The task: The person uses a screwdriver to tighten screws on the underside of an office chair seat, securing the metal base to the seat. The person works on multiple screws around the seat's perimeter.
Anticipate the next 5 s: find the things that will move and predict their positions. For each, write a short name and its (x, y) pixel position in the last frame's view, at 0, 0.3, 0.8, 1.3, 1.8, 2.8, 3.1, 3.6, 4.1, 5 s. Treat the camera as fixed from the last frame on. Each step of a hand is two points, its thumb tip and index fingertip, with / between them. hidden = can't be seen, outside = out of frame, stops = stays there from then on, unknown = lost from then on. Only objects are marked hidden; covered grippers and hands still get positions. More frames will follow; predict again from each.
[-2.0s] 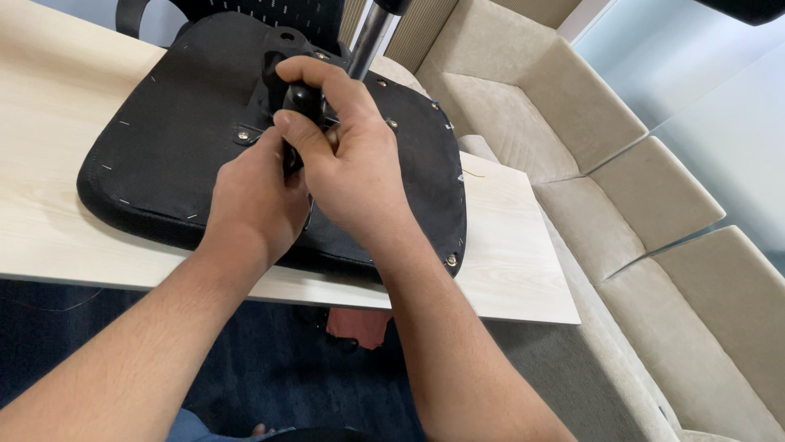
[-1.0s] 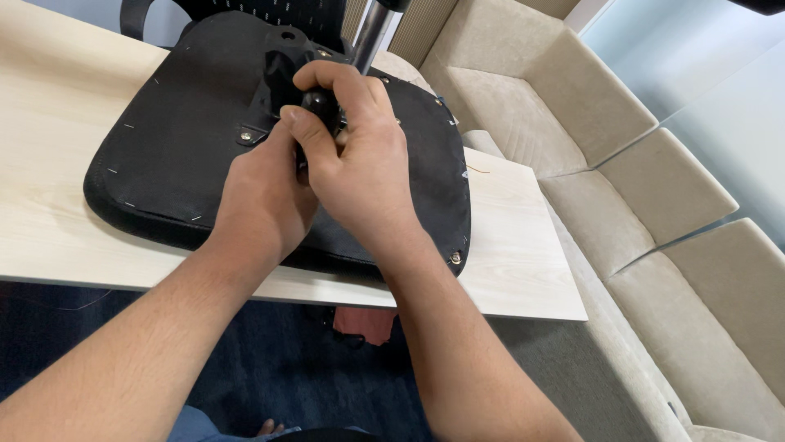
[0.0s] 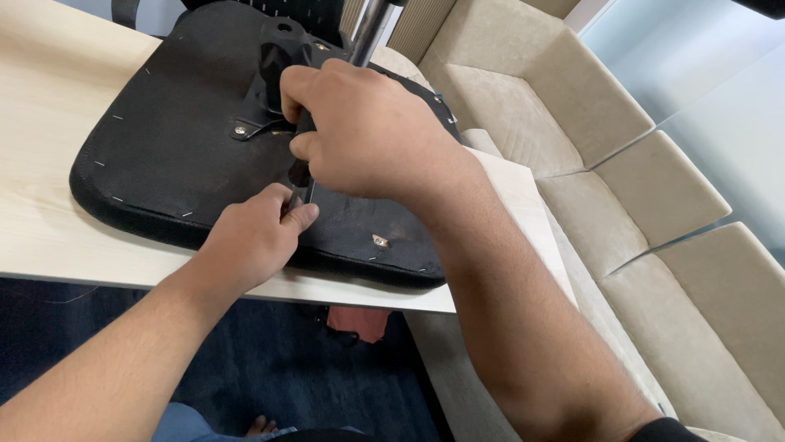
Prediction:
black-handled screwdriver: (302, 162) (319, 162) (326, 161) (325, 163) (319, 160) (318, 168) (329, 161) (320, 170) (325, 165) (324, 162)
left hand: (313, 208)/(295, 219) (314, 208)/(301, 218) (317, 208)/(303, 217) (319, 208)/(305, 216) (316, 208)/(305, 212) (312, 210)/(305, 210) (310, 211)/(305, 210) (314, 214)/(303, 214) (315, 213)/(303, 212) (313, 218)/(302, 199)
right hand: (309, 146)/(314, 124) (313, 126)/(343, 119) (336, 142)/(348, 117) (341, 151)/(335, 114) (322, 126)/(333, 114) (319, 135)/(337, 127) (327, 143)/(345, 117) (335, 181)/(317, 167) (344, 160)/(320, 137) (334, 155)/(323, 122)

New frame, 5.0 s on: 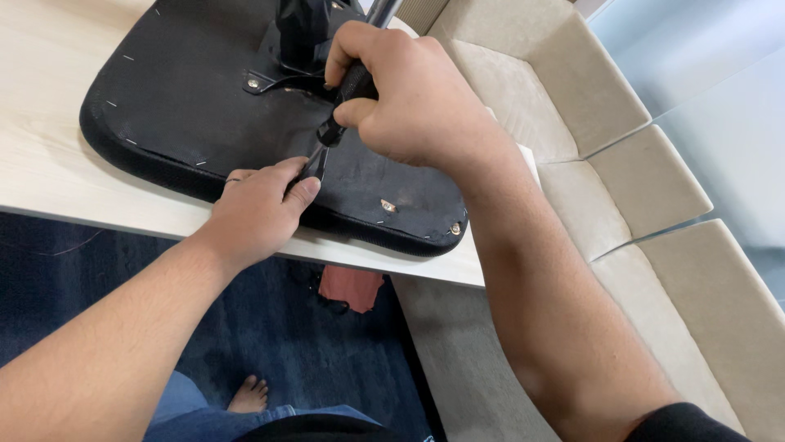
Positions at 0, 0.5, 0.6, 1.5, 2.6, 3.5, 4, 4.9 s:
left hand: (317, 183)/(304, 164) (304, 205)/(310, 160) (307, 199)/(312, 167) (367, 142)/(361, 124) (345, 149)/(335, 120) (357, 141)/(342, 127) (356, 136)/(338, 124) (341, 137)/(324, 118)
right hand: (351, 117)/(342, 79) (334, 92)/(370, 80) (334, 88)/(373, 79) (333, 91)/(356, 90) (343, 116)/(361, 111) (341, 107)/(356, 86) (344, 111)/(356, 88) (326, 96)/(340, 66)

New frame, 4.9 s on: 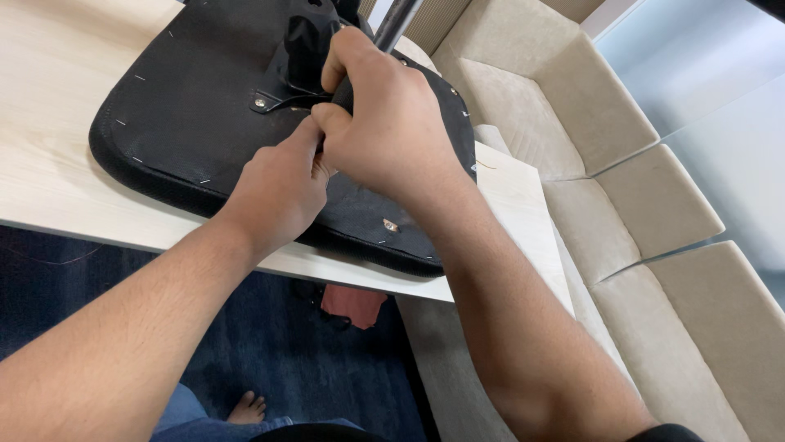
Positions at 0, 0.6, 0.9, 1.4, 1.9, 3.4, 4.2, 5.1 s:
left hand: (340, 153)/(325, 134) (344, 154)/(330, 140) (339, 154)/(325, 130) (344, 154)/(329, 140) (337, 152)/(327, 134) (308, 177)/(298, 181) (275, 189)/(302, 185) (294, 210)/(309, 187)
right hand: (325, 114)/(338, 86) (332, 120)/(339, 80) (325, 119)/(336, 80) (338, 123)/(336, 81) (323, 111)/(331, 69) (351, 123)/(355, 71) (343, 117)/(367, 65) (346, 128)/(342, 85)

